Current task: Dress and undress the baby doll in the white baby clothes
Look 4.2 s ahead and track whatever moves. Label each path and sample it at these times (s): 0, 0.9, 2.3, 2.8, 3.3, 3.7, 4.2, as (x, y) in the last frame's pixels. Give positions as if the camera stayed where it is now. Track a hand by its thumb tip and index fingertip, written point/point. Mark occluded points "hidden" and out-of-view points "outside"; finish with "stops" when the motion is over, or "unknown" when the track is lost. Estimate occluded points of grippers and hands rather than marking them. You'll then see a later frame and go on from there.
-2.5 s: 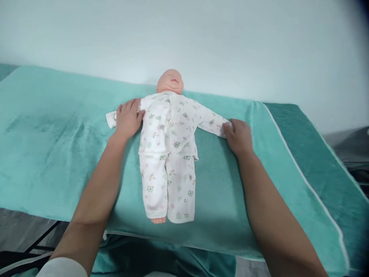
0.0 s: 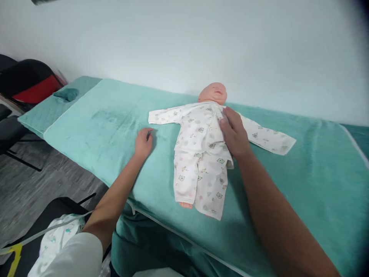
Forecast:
white baby shirt with teal print: (58, 240) (58, 240) (58, 240) (47, 244) hidden (262, 164) (318, 179)
left hand: (150, 134)/(154, 130) (178, 174)/(177, 170) (93, 199)/(86, 195) (75, 219)/(67, 215) (163, 165)/(141, 143) (211, 140)/(192, 115) (201, 107)/(205, 104)
right hand: (218, 118)/(218, 108) (223, 190)/(223, 181) (256, 191)/(250, 196) (247, 193)/(245, 199) (169, 194)/(179, 144) (205, 153)/(217, 124) (295, 176)/(324, 160)

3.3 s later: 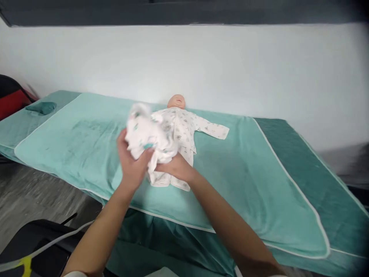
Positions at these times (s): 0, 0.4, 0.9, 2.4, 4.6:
white baby shirt with pale print: (182, 125) (182, 125) (182, 125) (177, 125) (179, 118)
white baby shirt with teal print: (149, 138) (177, 124) (240, 150) (245, 150) (245, 150)
left hand: (145, 147)/(128, 133) (172, 127)/(161, 115) (170, 112)/(173, 110) (175, 116)/(179, 116) (176, 123)/(175, 125)
right hand: (150, 165)/(155, 134) (170, 137)/(176, 119) (233, 152)/(245, 140) (179, 117)/(181, 121) (176, 129)/(175, 133)

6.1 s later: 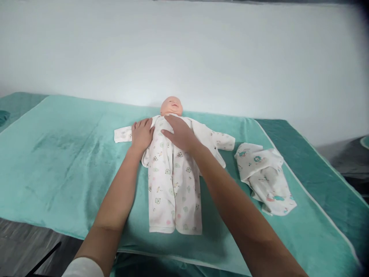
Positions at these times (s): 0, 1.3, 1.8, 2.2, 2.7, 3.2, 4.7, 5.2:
white baby shirt with pale print: (199, 137) (151, 146) (201, 149) (204, 147) (202, 146) (202, 145) (203, 148) (203, 148)
left hand: (154, 126)/(154, 118) (137, 130)/(136, 117) (153, 127)/(159, 115) (198, 130)/(198, 128) unknown
right hand: (162, 130)/(161, 121) (151, 127)/(149, 122) (195, 126)/(193, 120) (210, 133)/(206, 123) (211, 131)/(207, 130) (215, 132)/(210, 134) (166, 136)/(170, 125) (188, 140)/(201, 142)

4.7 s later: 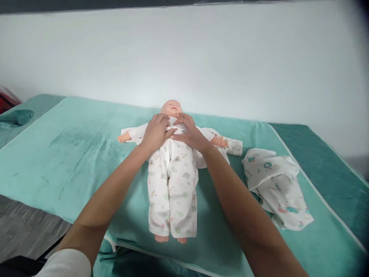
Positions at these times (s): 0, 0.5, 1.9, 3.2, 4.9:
white baby pants with pale print: (172, 183) (172, 182) (171, 187) (173, 195) hidden
left hand: (175, 128)/(168, 128) (159, 141)/(149, 140) (152, 173)/(145, 173) (162, 225)/(164, 189) unknown
right hand: (169, 136)/(174, 126) (191, 141)/(205, 144) (185, 176)/(195, 177) (173, 220)/(182, 193) unknown

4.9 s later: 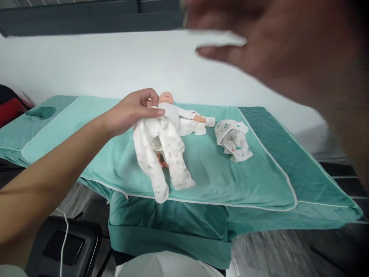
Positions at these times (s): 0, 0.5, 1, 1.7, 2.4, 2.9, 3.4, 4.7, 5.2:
baby doll: (170, 114) (170, 114) (170, 114) (170, 114) (164, 123) (143, 111) (114, 111) stops
white baby shirt with pale print: (191, 125) (191, 125) (191, 125) (191, 125) (191, 125) (191, 125) (191, 125) (129, 149) hidden
white baby pants with pale print: (160, 148) (154, 155) (166, 136) (152, 104) (130, 138) (130, 138) (130, 138) (127, 155) hidden
left hand: (165, 113)/(154, 108) (141, 117)/(135, 119) (163, 101)/(159, 91) (136, 76)/(145, 83) (157, 130)/(155, 127) (139, 109)/(143, 114) (106, 117)/(103, 113) (131, 158)/(118, 148) unknown

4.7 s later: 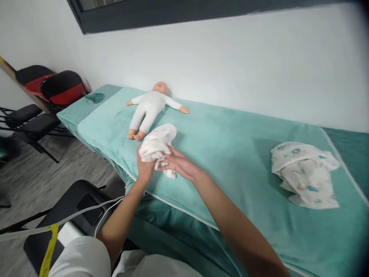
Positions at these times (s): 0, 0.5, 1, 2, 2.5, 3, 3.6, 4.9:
white baby shirt with teal print: (304, 173) (304, 173) (304, 173) (280, 151) (253, 145) (260, 157) (230, 161) (223, 148)
white baby pants with teal print: hidden hidden hidden hidden hidden hidden (333, 191) (317, 184)
right hand: (167, 154)/(160, 145) (195, 157)/(192, 156) (222, 169)/(219, 167) (271, 140)/(273, 147) (258, 152)/(270, 143) outside (242, 176)/(244, 163) (308, 180)/(311, 182)

